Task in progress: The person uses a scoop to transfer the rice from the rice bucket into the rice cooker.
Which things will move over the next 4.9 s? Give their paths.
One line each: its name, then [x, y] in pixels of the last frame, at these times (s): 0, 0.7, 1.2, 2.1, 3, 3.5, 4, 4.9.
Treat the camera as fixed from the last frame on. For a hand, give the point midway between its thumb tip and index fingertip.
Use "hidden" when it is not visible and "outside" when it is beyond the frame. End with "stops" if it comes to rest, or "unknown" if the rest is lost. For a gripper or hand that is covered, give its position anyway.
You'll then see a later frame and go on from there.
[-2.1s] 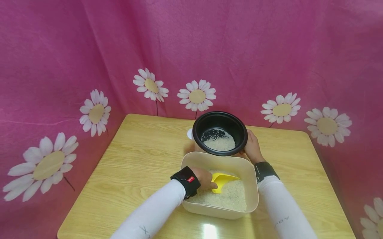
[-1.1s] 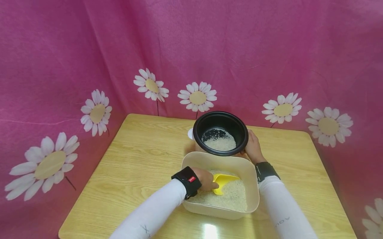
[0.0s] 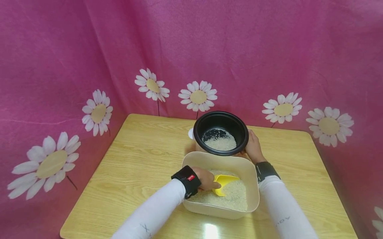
yellow plastic rice scoop: [223, 183] [223, 183] [224, 185] [224, 184] [225, 178] [224, 174] [223, 171] [222, 162]
left hand: [213, 186] [214, 185] [213, 185] [212, 185] [213, 180] [214, 177] [211, 174] [215, 166]

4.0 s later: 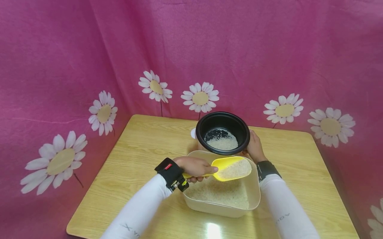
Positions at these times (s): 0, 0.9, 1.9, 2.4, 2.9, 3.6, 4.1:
yellow plastic rice scoop: [224, 169] [224, 161] [219, 135] [211, 127] [210, 123] [209, 121] [209, 118]
left hand: [213, 173] [217, 165] [212, 146] [208, 136] [207, 130] [204, 129] [203, 126]

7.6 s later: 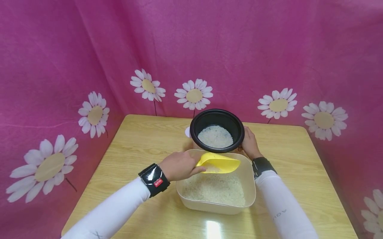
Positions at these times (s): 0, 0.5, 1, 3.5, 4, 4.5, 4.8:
yellow plastic rice scoop: [212, 163] [210, 168] [209, 176] [205, 179] [210, 182] [215, 184] [216, 184]
left hand: [205, 165] [201, 168] [200, 176] [189, 177] unknown

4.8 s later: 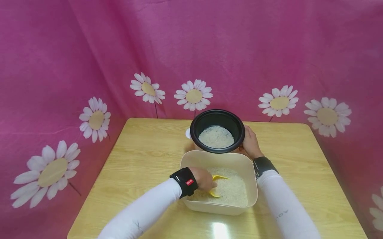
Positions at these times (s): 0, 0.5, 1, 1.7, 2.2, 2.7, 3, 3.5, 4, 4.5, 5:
yellow plastic rice scoop: [217, 185] [218, 185] [217, 185] [216, 185] [216, 185] [217, 185] [218, 186] [220, 182] [222, 181] [223, 175] [220, 171]
left hand: [210, 185] [210, 184] [211, 185] [210, 184] [209, 185] [209, 183] [209, 182] [209, 180] [210, 179] [210, 173] [207, 170]

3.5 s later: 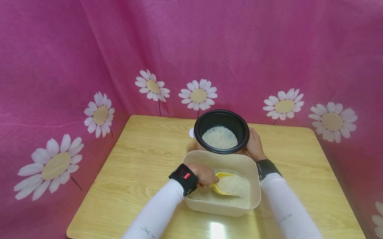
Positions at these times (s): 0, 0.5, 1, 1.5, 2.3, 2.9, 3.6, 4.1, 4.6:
yellow plastic rice scoop: [223, 183] [225, 182] [226, 176] [223, 172] [220, 168] [217, 164] [215, 149] [215, 134] [212, 127]
left hand: [212, 181] [213, 179] [213, 174] [210, 171] [208, 169] [205, 165] [201, 153] [205, 142] [205, 138]

